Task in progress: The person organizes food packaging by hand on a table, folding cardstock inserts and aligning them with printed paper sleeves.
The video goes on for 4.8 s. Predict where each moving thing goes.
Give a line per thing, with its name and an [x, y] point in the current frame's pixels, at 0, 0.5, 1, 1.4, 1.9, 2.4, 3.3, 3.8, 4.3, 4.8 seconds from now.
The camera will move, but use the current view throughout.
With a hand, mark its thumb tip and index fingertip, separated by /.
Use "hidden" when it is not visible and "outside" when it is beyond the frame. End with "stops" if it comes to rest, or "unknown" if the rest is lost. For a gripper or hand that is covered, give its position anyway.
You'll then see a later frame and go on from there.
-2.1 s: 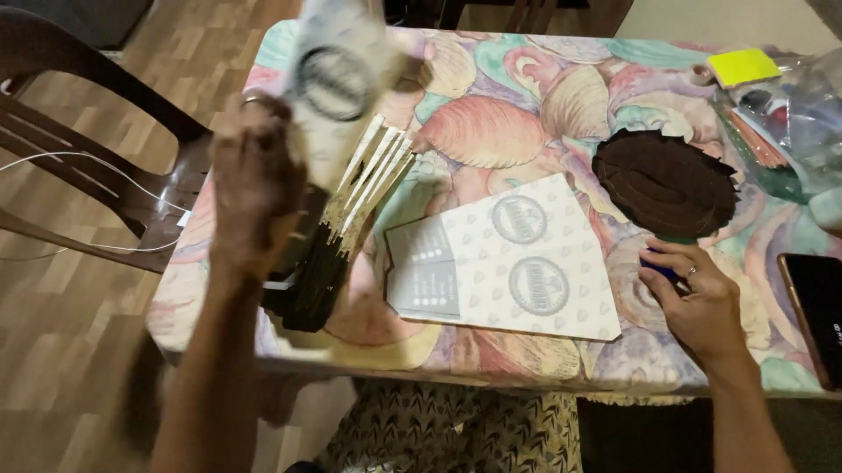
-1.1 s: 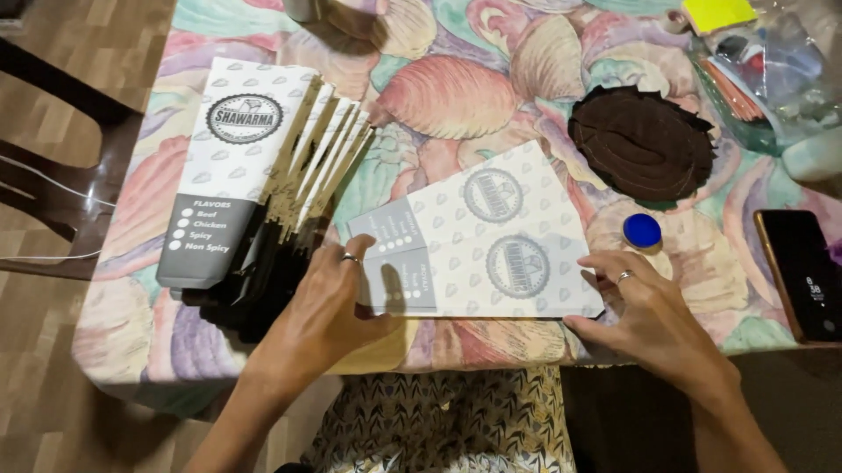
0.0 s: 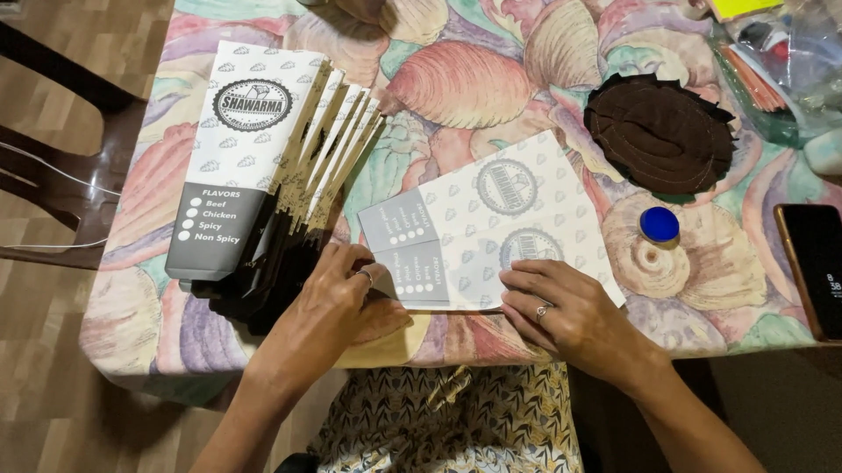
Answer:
left hand: [401, 320]/[385, 277] [401, 306]/[384, 282] [392, 297]/[382, 278] [403, 310]/[383, 284] [399, 313]/[383, 280] [407, 310]/[384, 282] [393, 300]/[392, 298] [399, 310]/[388, 287] [391, 290]/[384, 284] [387, 275]/[380, 287]
right hand: [504, 311]/[502, 296] [491, 313]/[493, 305] [485, 295]/[490, 298] [472, 303]/[479, 295] [470, 310]/[478, 300] [474, 300]/[477, 300] [471, 293]/[469, 295] [452, 306]/[455, 293] [452, 295]/[453, 286] [448, 284]/[449, 283]

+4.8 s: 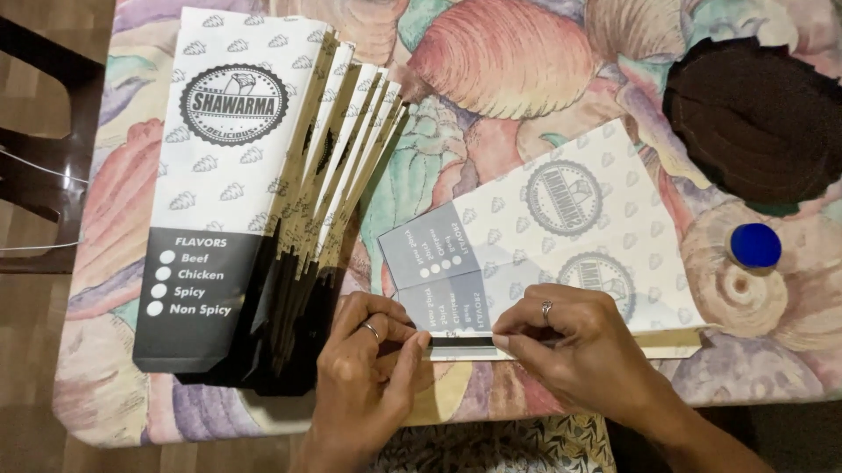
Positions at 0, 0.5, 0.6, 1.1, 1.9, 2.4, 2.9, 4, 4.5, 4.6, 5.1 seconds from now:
printed shawarma paper sleeve: [542, 250] [550, 249] [550, 251] [547, 256] [543, 255] [548, 256] [544, 254] [544, 259] [547, 263] [544, 259] [543, 273]
blue bottle cap: [755, 246] [755, 246] [755, 246] [755, 246] [755, 246] [755, 246] [755, 246] [564, 362] [571, 360] [649, 352] [575, 363]
left hand: [421, 331]/[412, 341] [472, 378]/[455, 356] [453, 387]/[457, 343] [527, 420]/[515, 341] [528, 444]/[550, 339] [529, 428]/[551, 343] [511, 433]/[548, 337] [520, 416]/[539, 346] [491, 384]/[542, 346] [475, 401]/[534, 347] [514, 397]/[476, 354]
right hand: [496, 335]/[496, 333] [499, 335]/[505, 334] [501, 338]/[522, 338] [546, 339]/[558, 339] [584, 334]/[597, 329] [624, 342]/[638, 341] [696, 334]/[700, 320] [552, 397]/[563, 368] [558, 398]/[564, 365] [631, 390]/[640, 369] [561, 399]/[566, 373]

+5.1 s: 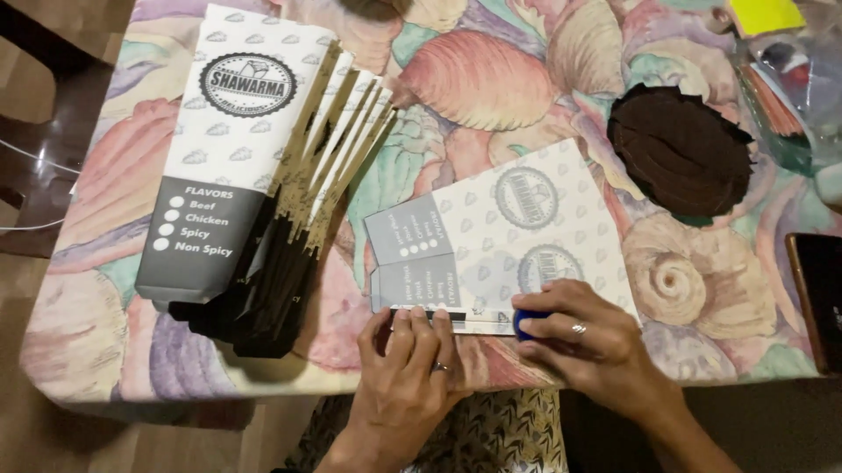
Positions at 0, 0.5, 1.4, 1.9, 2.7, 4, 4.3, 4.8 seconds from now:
blue bottle cap: [529, 323] [463, 316] [362, 306] [356, 297] [347, 292] stops
left hand: [476, 356]/[444, 317] [491, 357]/[463, 312] [389, 320]/[370, 299] [378, 309]/[367, 299] [392, 331]/[412, 319] [498, 344]/[460, 288] [498, 343]/[458, 287] [492, 335]/[457, 298]
right hand: [516, 353]/[520, 329] [467, 332]/[457, 287] [507, 344]/[507, 326] [505, 347]/[505, 327] [497, 336]/[502, 318] [492, 183]/[493, 172] [476, 167]/[477, 160] [483, 299]/[484, 281]

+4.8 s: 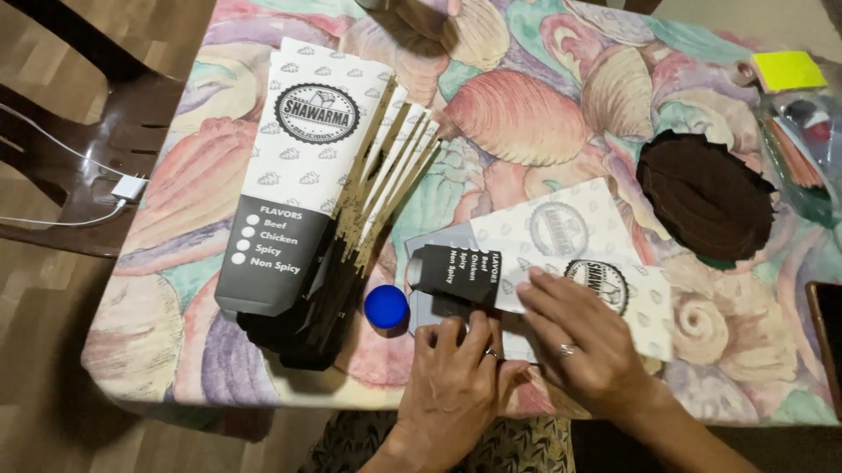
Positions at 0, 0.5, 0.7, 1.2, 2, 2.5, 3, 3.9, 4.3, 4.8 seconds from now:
left hand: [525, 359]/[492, 321] [464, 313]/[466, 310] [465, 318]/[463, 319] [455, 333]/[457, 324] [458, 331]/[482, 307] [468, 328]/[484, 317] [561, 427]/[533, 313] [549, 436]/[539, 368] [545, 418]/[529, 323] [546, 422]/[535, 328]
right hand: [518, 324]/[522, 307] [517, 322]/[510, 313] [521, 326]/[514, 317] [604, 362]/[602, 348] [610, 357]/[615, 343] [638, 375]/[636, 360] [621, 371]/[607, 358] [476, 278]/[458, 253] [526, 289]/[506, 258] [470, 264]/[450, 253]

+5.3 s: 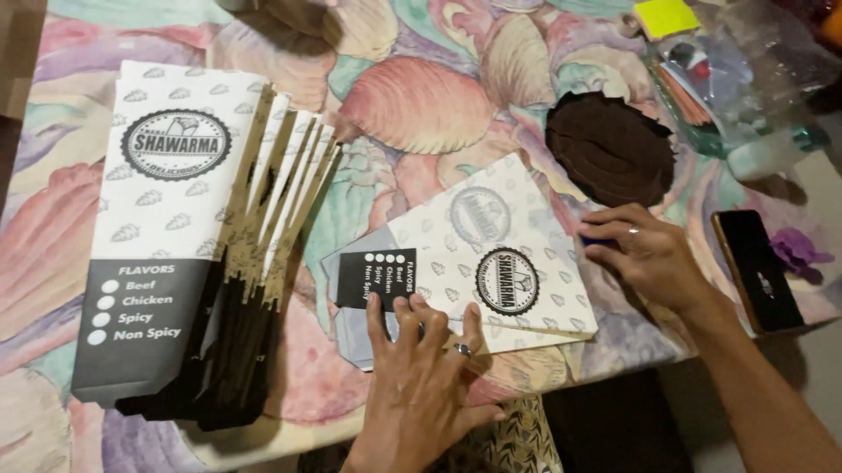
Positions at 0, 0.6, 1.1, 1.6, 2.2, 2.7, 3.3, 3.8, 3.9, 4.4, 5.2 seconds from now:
printed shawarma paper sleeve: [467, 282] [473, 284] [472, 283] [472, 284] [463, 283] [464, 286] [462, 287] [463, 292] [467, 299] [466, 281] [239, 109]
blue bottle cap: [595, 236] [628, 289] [638, 287] [638, 287] [621, 258] [543, 233] [340, 248] [364, 266] [327, 275] [618, 244] [636, 255]
left hand: [506, 419]/[469, 314] [511, 419]/[476, 308] [506, 418]/[477, 306] [503, 417]/[476, 308] [513, 409]/[499, 313] [482, 387]/[493, 321] [504, 372]/[497, 317] [483, 371]/[498, 333] [480, 373]/[496, 343] [495, 310]/[479, 315] [144, 115]/[157, 75]
right hand: [587, 252]/[582, 231] [608, 303]/[606, 270] [574, 343]/[574, 331] [580, 345]/[579, 331] [601, 279]/[605, 250] [546, 276]/[527, 249] [355, 271]/[329, 258] [376, 291]/[346, 276] [334, 287]/[314, 280] [606, 258]/[601, 235] [618, 257]/[623, 228]

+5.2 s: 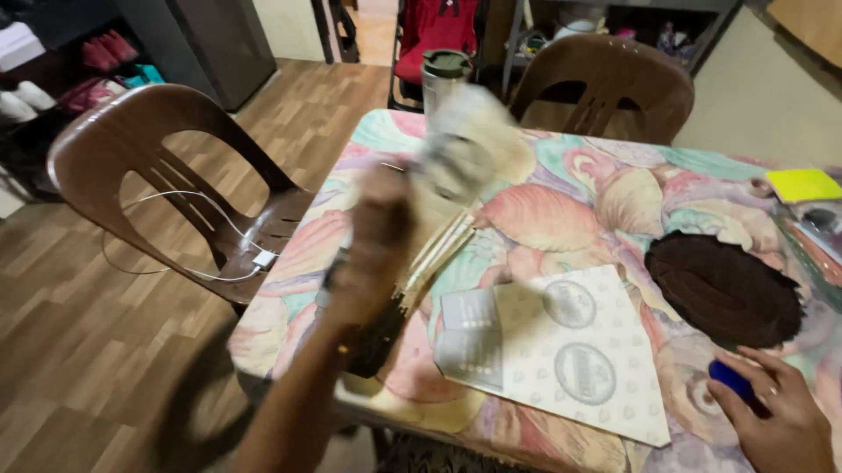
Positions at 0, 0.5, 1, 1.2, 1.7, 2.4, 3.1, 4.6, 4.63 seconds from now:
printed shawarma paper sleeve: [432, 197] [386, 237] [378, 229] stops
left hand: [391, 190]/[404, 174] [412, 267]/[380, 231] [506, 405]/[491, 384] [504, 404]/[489, 389] [467, 397]/[450, 330] [465, 390]/[448, 353] [465, 385]/[457, 352] [478, 370]/[449, 355] [479, 369]/[449, 355]
right hand: [715, 384]/[723, 357] [721, 377]/[737, 342] [565, 417]/[572, 403] [570, 415]/[571, 398] [629, 440]/[651, 373] [547, 408]/[548, 387] [546, 404]/[553, 388] [543, 392]/[548, 385] [541, 392]/[548, 384]

